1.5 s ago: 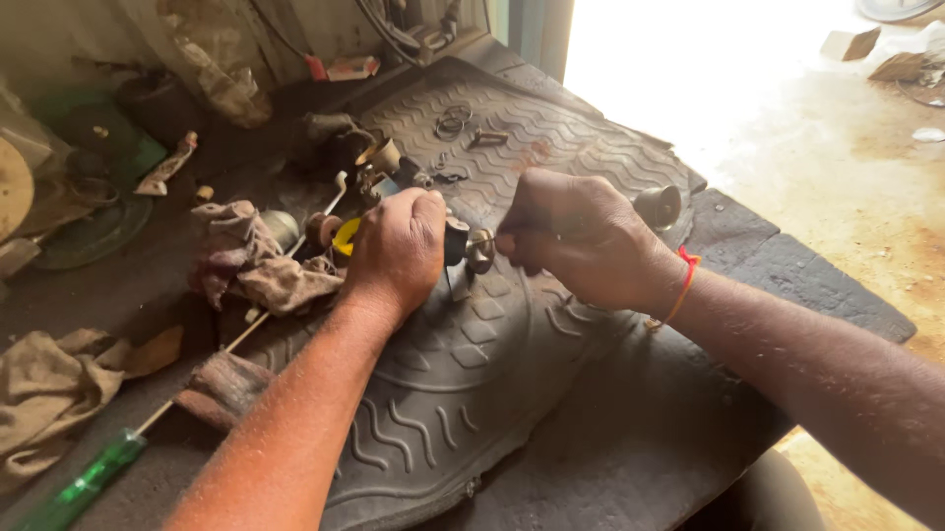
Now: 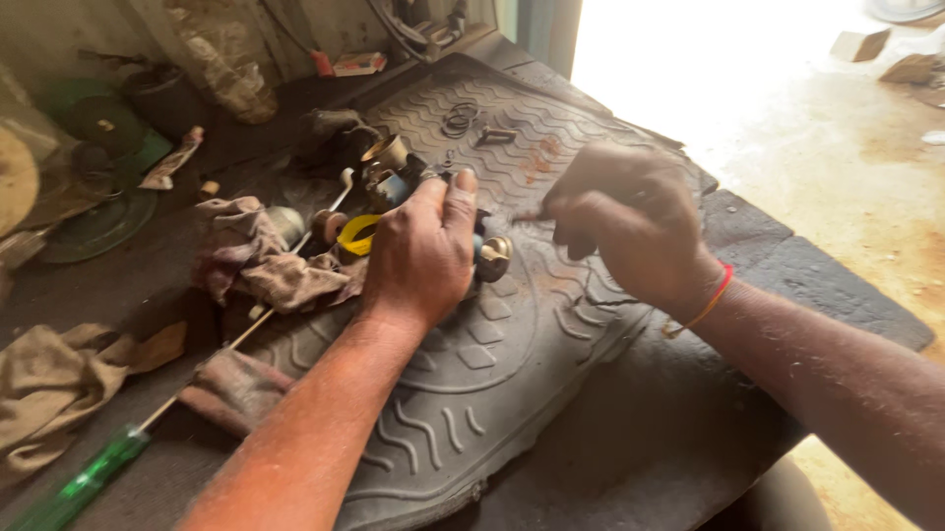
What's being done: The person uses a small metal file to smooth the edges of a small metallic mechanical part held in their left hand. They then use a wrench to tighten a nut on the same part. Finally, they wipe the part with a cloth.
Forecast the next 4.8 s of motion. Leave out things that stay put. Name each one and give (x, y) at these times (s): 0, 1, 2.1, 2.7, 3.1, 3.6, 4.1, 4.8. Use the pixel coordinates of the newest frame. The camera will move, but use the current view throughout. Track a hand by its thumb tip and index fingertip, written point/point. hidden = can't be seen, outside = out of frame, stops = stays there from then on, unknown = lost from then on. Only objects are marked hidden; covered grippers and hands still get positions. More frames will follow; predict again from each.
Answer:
small mechanical part with brass disc end: (475, 251) (476, 248) (477, 248) (482, 251) (485, 259) (463, 256) (442, 238) (472, 267)
small thin metal file: (534, 218) (519, 219) (532, 217) (550, 188) (553, 173) (580, 147) (597, 147) (536, 189)
left hand: (469, 175)/(457, 217) (460, 179)/(457, 216) (467, 173)/(465, 212) (488, 188)/(469, 226) (476, 221)/(474, 186) (451, 209)/(455, 180) (419, 197)/(422, 169) (471, 228)/(471, 184)
right hand: (570, 197)/(550, 210) (554, 209)/(544, 218) (568, 209)/(562, 221) (545, 207)/(532, 192) (534, 206)/(530, 165) (553, 159)/(558, 132) (578, 163)/(581, 131) (565, 222)/(560, 213)

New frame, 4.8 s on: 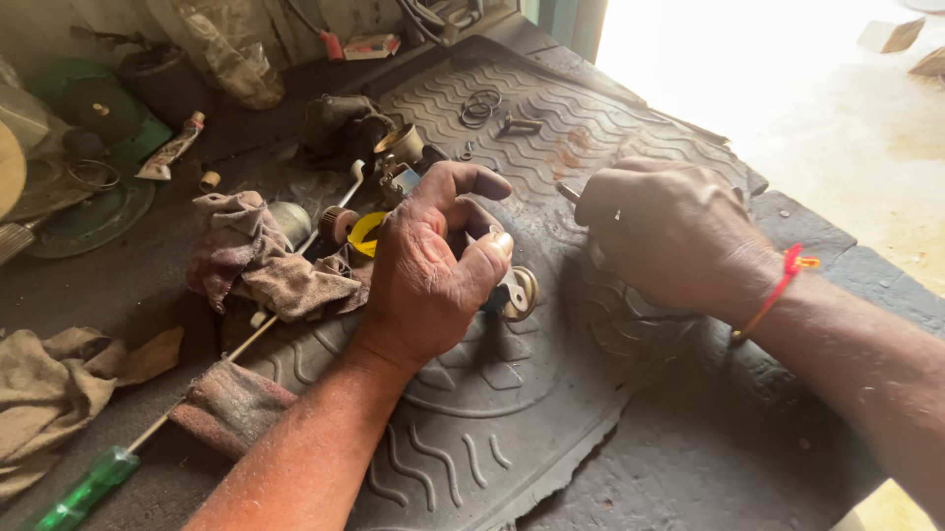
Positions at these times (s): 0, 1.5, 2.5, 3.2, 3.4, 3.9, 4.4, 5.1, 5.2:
small mechanical part with brass disc end: (502, 286) (484, 280) (486, 276) (483, 269) stops
small thin metal file: (571, 196) (578, 199) (515, 271) (515, 262) (517, 274) (519, 268) (530, 256) stops
left hand: (503, 242)/(503, 192) (479, 209)/(472, 212) (484, 201)/(473, 213) (474, 198)/(463, 213) (466, 192)/(459, 207) stops
right hand: (604, 234)/(598, 224) (561, 282)/(547, 244) (526, 277)/(530, 255) (522, 268)/(528, 254) (524, 276)/(528, 264) (522, 275)/(530, 261) (526, 269)/(530, 257) (518, 283)/(524, 274) (531, 253)/(526, 247)

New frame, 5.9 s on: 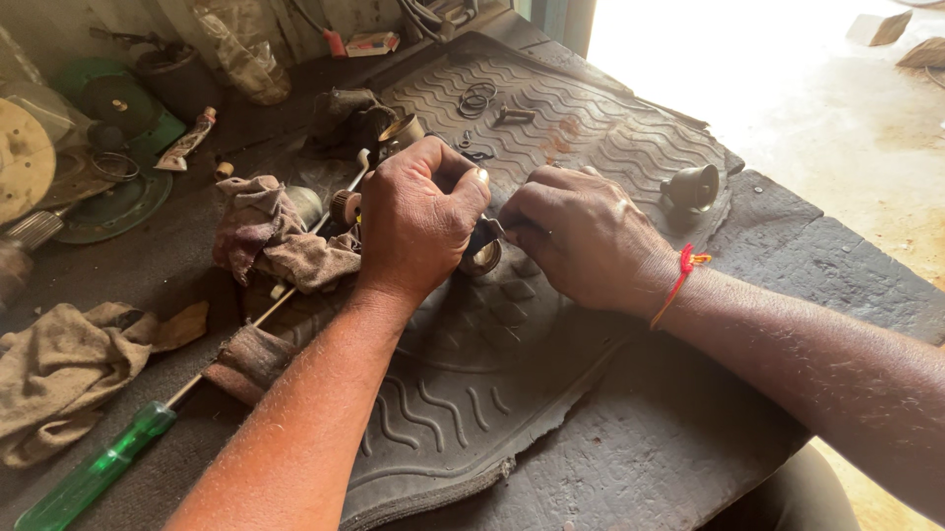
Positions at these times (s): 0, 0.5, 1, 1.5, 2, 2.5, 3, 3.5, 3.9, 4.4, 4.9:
small thin metal file: (509, 229) (513, 224) (518, 222) (531, 209) (524, 222) (505, 239) (516, 231) (518, 229) (522, 227) (525, 224) (529, 221)
left hand: (483, 172)/(471, 184) (479, 168)/(468, 179) (477, 165)/(466, 176) (487, 167)/(471, 180) (489, 180)/(473, 188) (488, 173)/(469, 189) (481, 171)/(464, 186) (471, 163)/(459, 178) (516, 183)/(493, 196) (490, 168)/(463, 196) (495, 160)/(470, 197)
right hand: (513, 238)/(512, 223) (518, 233)/(516, 220) (515, 231)/(517, 220) (523, 217)/(524, 206) (522, 230)/(513, 222) (510, 245)/(512, 233) (517, 240)/(517, 228) (513, 242)/(517, 231) (515, 240)/(522, 228) (514, 241)/(513, 234) (526, 230)/(524, 224)

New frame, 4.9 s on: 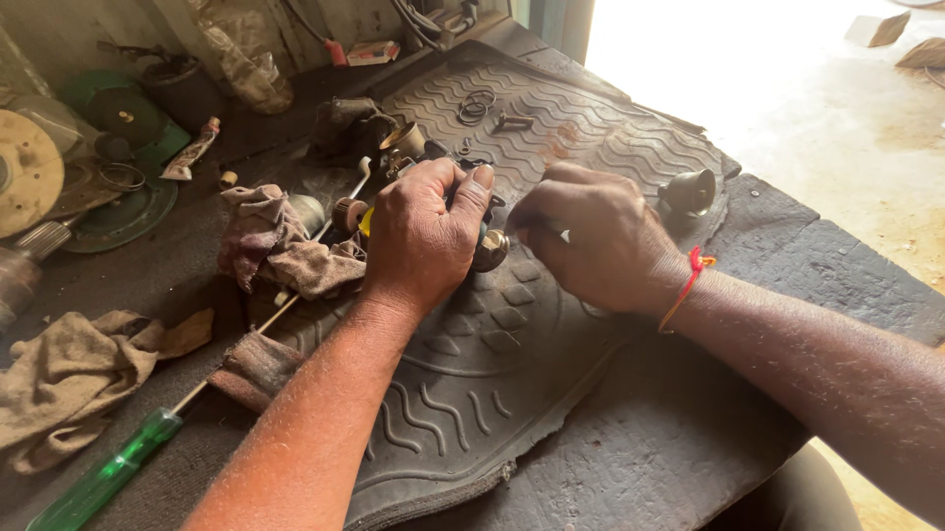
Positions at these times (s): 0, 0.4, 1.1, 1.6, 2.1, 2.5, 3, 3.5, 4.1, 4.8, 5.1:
small thin metal file: (523, 224) (528, 203) (520, 217) (510, 231) (513, 227) (514, 223) (516, 217) hidden hidden hidden hidden
left hand: (488, 165)/(464, 202) (497, 179)/(482, 210) (485, 172)/(474, 183) (485, 171)/(468, 204) (477, 170)/(457, 209) (472, 165)/(455, 206) (475, 181)/(463, 206) (486, 180)/(473, 205) (499, 184)/(478, 214) (510, 192)/(468, 232) (508, 187)/(454, 234)
right hand: (519, 233)/(517, 227) (539, 199)/(535, 196) (532, 215)/(524, 210) (521, 235)/(519, 228) (521, 230)/(516, 227) (511, 227)/(516, 223) (528, 219)/(518, 211) (517, 233)/(515, 229) (512, 245)/(508, 244) (527, 229)/(521, 225) (516, 239)/(517, 240)

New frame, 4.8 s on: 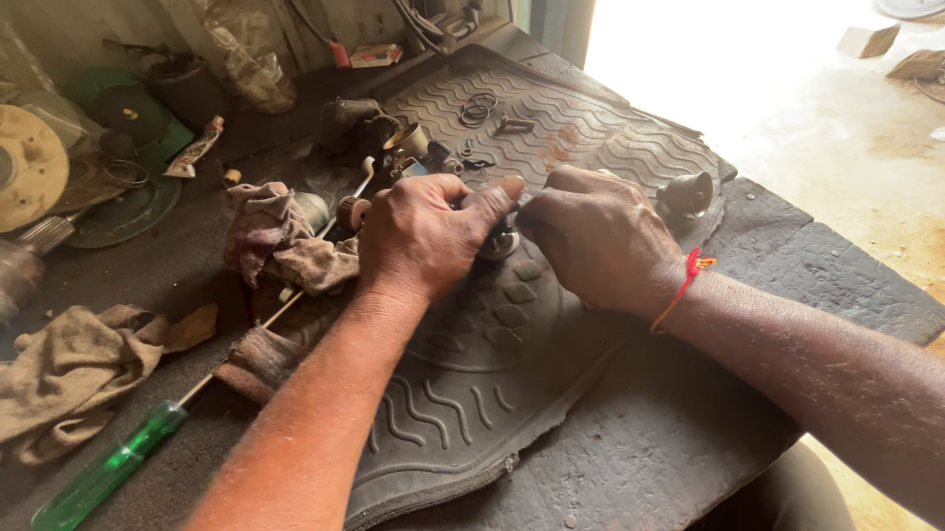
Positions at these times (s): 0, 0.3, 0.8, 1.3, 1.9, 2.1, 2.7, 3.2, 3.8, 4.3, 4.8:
left hand: (515, 191)/(473, 231) (513, 187)/(459, 233) (513, 185)/(462, 229) (503, 184)/(471, 217) (499, 177)/(480, 207) (496, 177)/(484, 207) (495, 177)/(486, 200) (496, 175)/(487, 202) (495, 177)/(486, 204) (497, 184)/(481, 206) (482, 171)/(477, 199)
right hand: (531, 229)/(526, 225) (520, 238)/(521, 239) (538, 213)/(541, 213) (532, 221)/(528, 219) (525, 219)/(523, 221) (523, 226)/(519, 225) (520, 240)/(518, 235) (518, 233)/(518, 230) (510, 223)/(517, 226) (520, 240)/(523, 240) (524, 227)/(527, 226)

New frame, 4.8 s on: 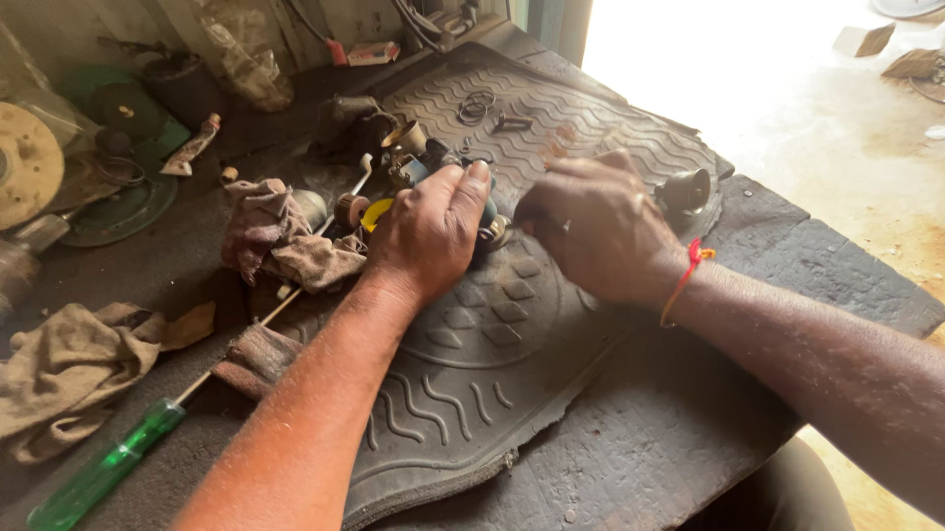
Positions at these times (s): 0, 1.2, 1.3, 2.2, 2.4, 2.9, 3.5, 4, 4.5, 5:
small mechanical part with brass disc end: (487, 226) (477, 217) (478, 218) (462, 214) (473, 216) (471, 214) (469, 214) (478, 218) stops
small thin metal file: hidden (518, 205) (515, 209) (516, 206) (517, 202) (517, 210) (501, 220) hidden hidden hidden
left hand: (481, 164)/(476, 193) (461, 159)/(469, 199) (462, 160)/(464, 196) (448, 151)/(443, 192) (471, 160)/(466, 182) (455, 167)/(471, 198) (456, 143)/(475, 180) (468, 145)/(489, 185) (474, 141)/(480, 158) (473, 154)/(493, 172)
right hand: (522, 220)/(526, 219) (527, 202)/(532, 201) (520, 212)/(528, 211) (526, 206)/(524, 200) (528, 205)/(523, 195) (525, 211)/(518, 200) (522, 219)/(511, 220) (525, 210)/(519, 212) stops

